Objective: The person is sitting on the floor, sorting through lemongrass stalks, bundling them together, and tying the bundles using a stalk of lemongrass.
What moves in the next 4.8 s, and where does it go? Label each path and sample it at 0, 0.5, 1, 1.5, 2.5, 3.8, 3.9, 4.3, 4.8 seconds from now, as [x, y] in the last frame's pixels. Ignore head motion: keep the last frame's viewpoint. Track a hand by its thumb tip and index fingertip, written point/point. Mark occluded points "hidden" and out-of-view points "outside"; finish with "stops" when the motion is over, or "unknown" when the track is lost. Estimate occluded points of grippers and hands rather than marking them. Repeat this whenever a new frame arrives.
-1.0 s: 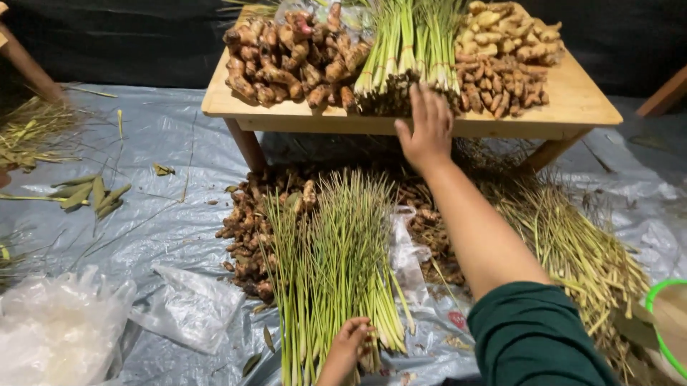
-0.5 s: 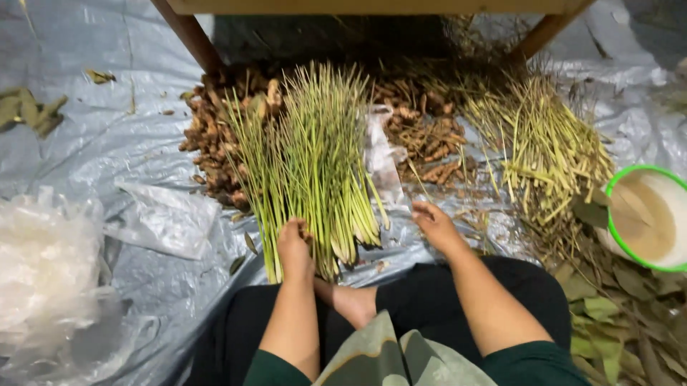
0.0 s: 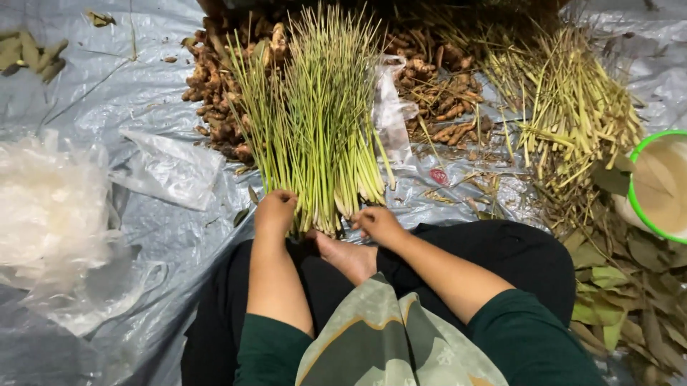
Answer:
bunch of green lemongrass stalks: hidden [321, 150] [316, 148] [317, 141] [318, 139] [322, 137] [323, 137] [319, 136] [244, 138]
left hand: [296, 200]/[294, 200] [322, 209]/[318, 206] [337, 213]/[319, 209] [324, 199]/[308, 196] [322, 191]/[308, 191] [340, 189]/[340, 191] [343, 190]/[341, 192] [335, 179]/[338, 194] [307, 172]/[327, 204]
right hand: [359, 217]/[354, 216] [335, 231]/[338, 216] [332, 233]/[334, 214] [334, 231]/[333, 210] [347, 228]/[348, 221] [350, 218]/[360, 204] [344, 220]/[357, 206] [349, 217]/[344, 205] [381, 197]/[376, 197]

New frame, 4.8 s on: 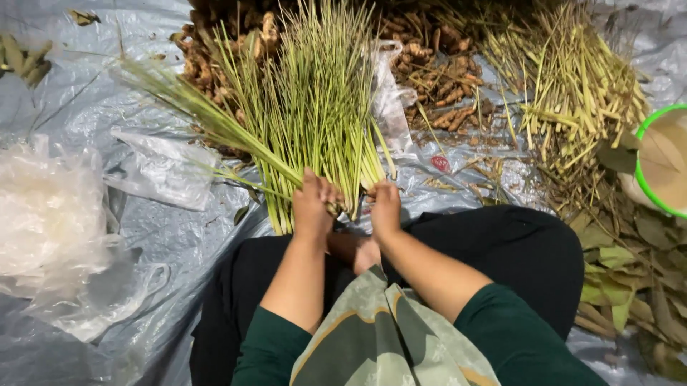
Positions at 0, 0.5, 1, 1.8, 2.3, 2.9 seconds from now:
bunch of green lemongrass stalks: [234, 133] [310, 126] [268, 133] [223, 185] [224, 161] [240, 149]
left hand: [300, 165]/[322, 197] [338, 179]/[342, 180] [320, 171]/[335, 196] [296, 178]/[309, 207] [301, 174]/[314, 199] [301, 169]/[317, 182]
right hand: [379, 187]/[373, 187] [355, 204]/[356, 200] [359, 200]/[345, 199] [348, 202]/[342, 197] [365, 187]/[359, 189] [359, 217]/[361, 212]

